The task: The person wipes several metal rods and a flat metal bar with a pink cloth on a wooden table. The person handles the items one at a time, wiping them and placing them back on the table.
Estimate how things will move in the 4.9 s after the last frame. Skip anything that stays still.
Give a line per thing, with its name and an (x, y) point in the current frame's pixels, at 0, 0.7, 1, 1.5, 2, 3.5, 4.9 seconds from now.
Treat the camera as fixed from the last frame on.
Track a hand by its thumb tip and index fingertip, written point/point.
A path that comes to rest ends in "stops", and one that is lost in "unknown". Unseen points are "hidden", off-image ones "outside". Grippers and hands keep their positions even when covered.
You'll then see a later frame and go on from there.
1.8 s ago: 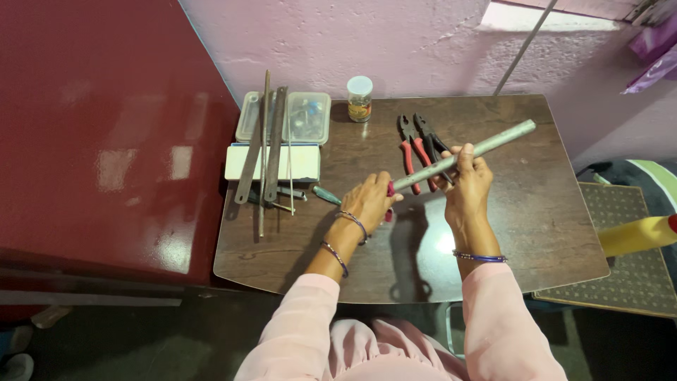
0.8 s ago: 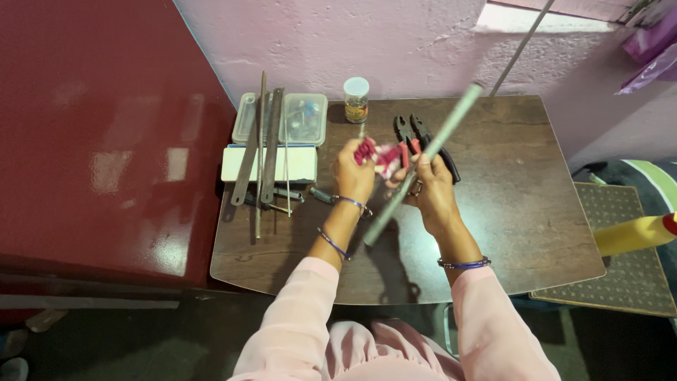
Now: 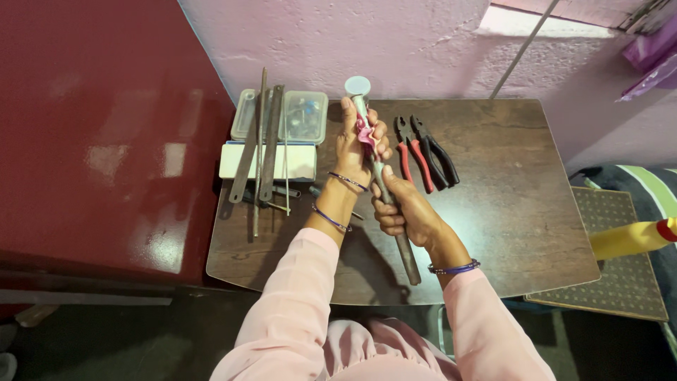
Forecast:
thick silver metal pipe: (385, 190) (373, 187) (396, 175) (406, 181) (432, 156) (388, 156) (387, 155)
pink cloth: (366, 133) (383, 139) (409, 175) (397, 202) (394, 202) (383, 198) (386, 198)
left hand: (341, 104)/(372, 121) (376, 115)/(378, 123) (415, 149)/(412, 151) (414, 185)/(410, 189) (405, 184)/(400, 183) (390, 195)/(379, 199) (393, 196)/(379, 195)
right hand: (387, 165)/(378, 193) (402, 162)/(386, 162) (427, 143)/(404, 146) (460, 135)/(442, 140) (437, 144)/(428, 149) (394, 182)/(394, 170) (400, 193)/(397, 180)

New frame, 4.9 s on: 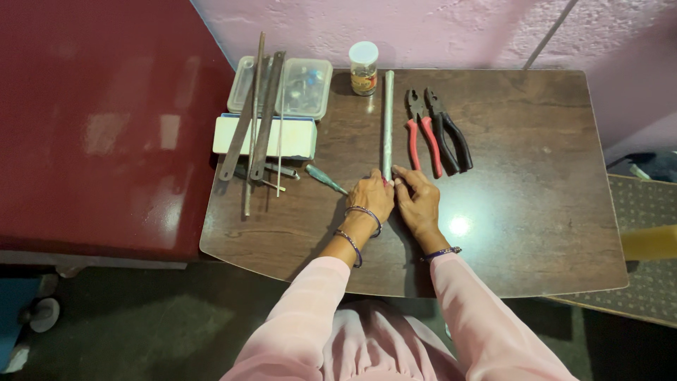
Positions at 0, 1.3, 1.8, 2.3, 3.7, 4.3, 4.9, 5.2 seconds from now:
thick silver metal pipe: (387, 135) (357, 140) (349, 140) (363, 137) stops
pink cloth: (385, 183) (343, 203) (342, 205) (343, 204) (328, 194) (255, 164) (270, 165) (262, 160)
thin silver metal rod: (280, 129) (280, 129) (280, 129) (280, 129) (280, 129) (271, 120) (276, 119) (289, 108)
green-handled tester screwdriver: (328, 181) (328, 181) (328, 181) (328, 181) (297, 179) (291, 179) (284, 180) (280, 181)
left hand: (393, 182)/(378, 179) (341, 197)/(335, 186) (341, 197)/(334, 186) (341, 201)/(336, 186) (322, 201)/(320, 192) (256, 159)/(249, 148) (264, 160)/(263, 150) (255, 151)/(258, 155)
right hand: (399, 179)/(396, 165) (361, 191)/(376, 171) (362, 191)/(371, 169) (366, 189)/(380, 171) (369, 191)/(368, 170) (275, 177)/(274, 179) (279, 190)/(277, 177) (282, 194)/(284, 189)

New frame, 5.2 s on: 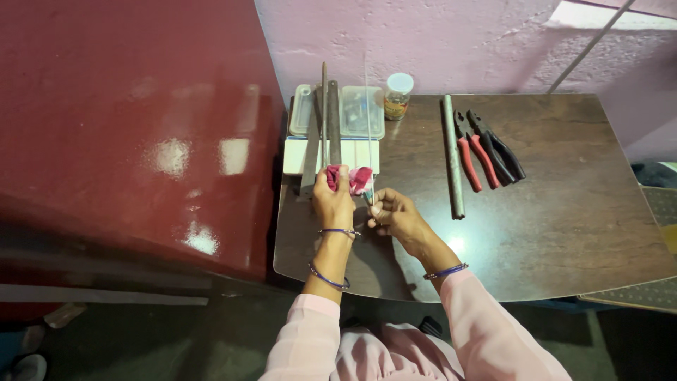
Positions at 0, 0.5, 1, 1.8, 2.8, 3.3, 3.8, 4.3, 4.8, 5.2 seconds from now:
pink cloth: (350, 179) (385, 184) (384, 169) (399, 164) (409, 171) (420, 160) (423, 153) (417, 167) (422, 201) (411, 214)
thin silver metal rod: (369, 132) (367, 120) (370, 143) (396, 144) (406, 158) (407, 168) (407, 168) (397, 174) (361, 230) (385, 211)
left hand: (345, 170)/(345, 174) (383, 186)/(382, 181) (380, 161)/(380, 152) (394, 153)/(392, 157) (407, 160)/(403, 161) (420, 148)/(415, 147) (423, 140)/(422, 140) (422, 138)/(420, 148) (437, 174)/(427, 190) (426, 185)/(418, 200)
right hand: (372, 209)/(373, 204) (381, 212)/(384, 209) (375, 225)/(379, 224) (367, 245)/(370, 243) (386, 201)/(382, 204) (385, 205)/(377, 204) (387, 205)/(378, 204) (431, 168)/(415, 173) (445, 163)/(433, 165) (451, 166)/(441, 169)

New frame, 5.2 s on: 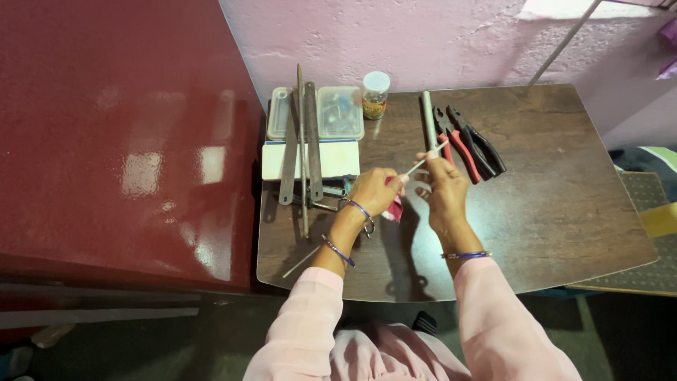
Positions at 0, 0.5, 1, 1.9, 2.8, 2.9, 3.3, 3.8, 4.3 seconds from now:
pink cloth: (394, 207) (393, 207) (393, 206) (398, 211) (399, 234) stops
thin silver metal rod: (368, 205) (389, 193) (406, 172) (440, 146) (416, 144) (412, 145) (402, 153) stops
left hand: (406, 177)/(400, 192) (405, 178)/(399, 192) (403, 177)/(399, 192) (405, 185)/(402, 198) (404, 205)/(399, 210) (406, 207)/(400, 210) (401, 205)/(393, 209) (399, 205)/(394, 209) (395, 205)/(390, 209)
right hand: (430, 156)/(421, 160) (427, 156)/(421, 157) (423, 158)/(418, 158) (427, 157)/(423, 156) (402, 190)/(402, 184) (406, 192)/(408, 184) (404, 193)/(409, 184) (411, 201)/(411, 186) (405, 206)/(408, 189)

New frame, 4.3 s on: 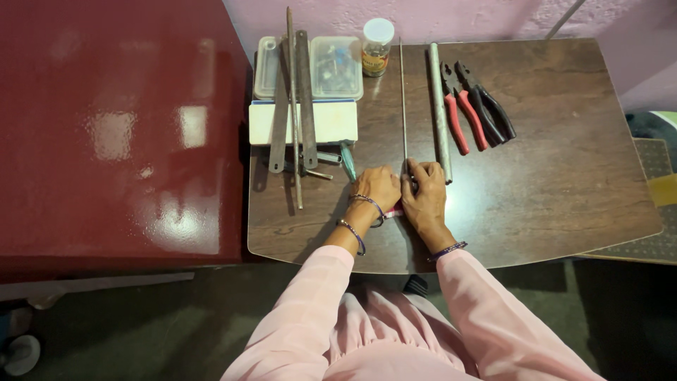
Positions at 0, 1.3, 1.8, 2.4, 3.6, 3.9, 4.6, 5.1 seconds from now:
pink cloth: (395, 210) (395, 209) (388, 198) (379, 216) (362, 163) (343, 147) (254, 149) (259, 141)
thin silver metal rod: (404, 114) (397, 122) (391, 118) (391, 116) (396, 123) (395, 127) (397, 121) (397, 121)
left hand: (394, 175)/(389, 180) (397, 175)/(391, 178) (391, 169)/(387, 175) (389, 186)/(382, 191) (369, 171)/(366, 168) (355, 143)/(344, 145) (263, 141)/(250, 142) (270, 153)/(251, 136)
right hand: (404, 177)/(409, 158) (405, 182)/(405, 168) (422, 180)/(409, 171) (390, 178)/(398, 164) (411, 175)/(406, 166) (405, 170)/(403, 159) (312, 178)/(313, 182) (300, 182)/(304, 192)

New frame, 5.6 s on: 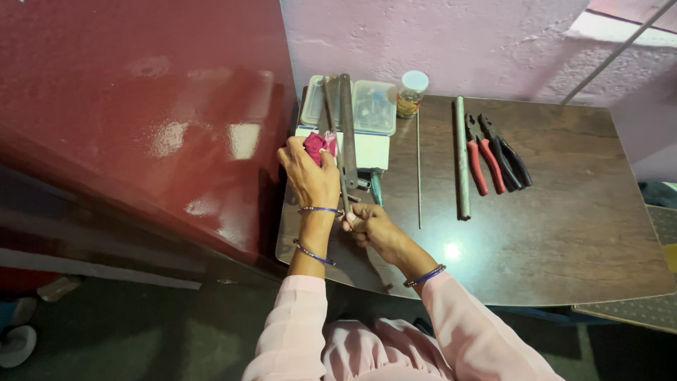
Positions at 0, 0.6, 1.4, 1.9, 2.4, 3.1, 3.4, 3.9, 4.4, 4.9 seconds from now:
pink cloth: (320, 146) (352, 151) (460, 145) (487, 214) (511, 221) (543, 232) (521, 237) (535, 235) (515, 240) (505, 239)
long brown metal rod: (336, 148) (379, 124) (443, 144) (464, 201) (452, 212) (452, 236) (473, 222) (458, 238) (481, 225) (489, 216)
left hand: (322, 152)/(306, 142) (348, 154)/(342, 137) (447, 127)/(452, 128) (497, 195)/(484, 201) (524, 199)/(505, 201) (558, 201)/(536, 205) (539, 207)/(517, 213) (547, 205)/(530, 211) (529, 208)/(511, 217) (519, 206)/(498, 218)
right hand: (344, 214)/(347, 223) (384, 221)/(377, 222) (450, 245)/(445, 256) (594, 172)/(571, 159) (566, 181)/(560, 175) (550, 192)/(554, 191) (580, 185)/(575, 188) (562, 186)/(560, 197) (567, 184)/(554, 189) (542, 183)/(530, 190)

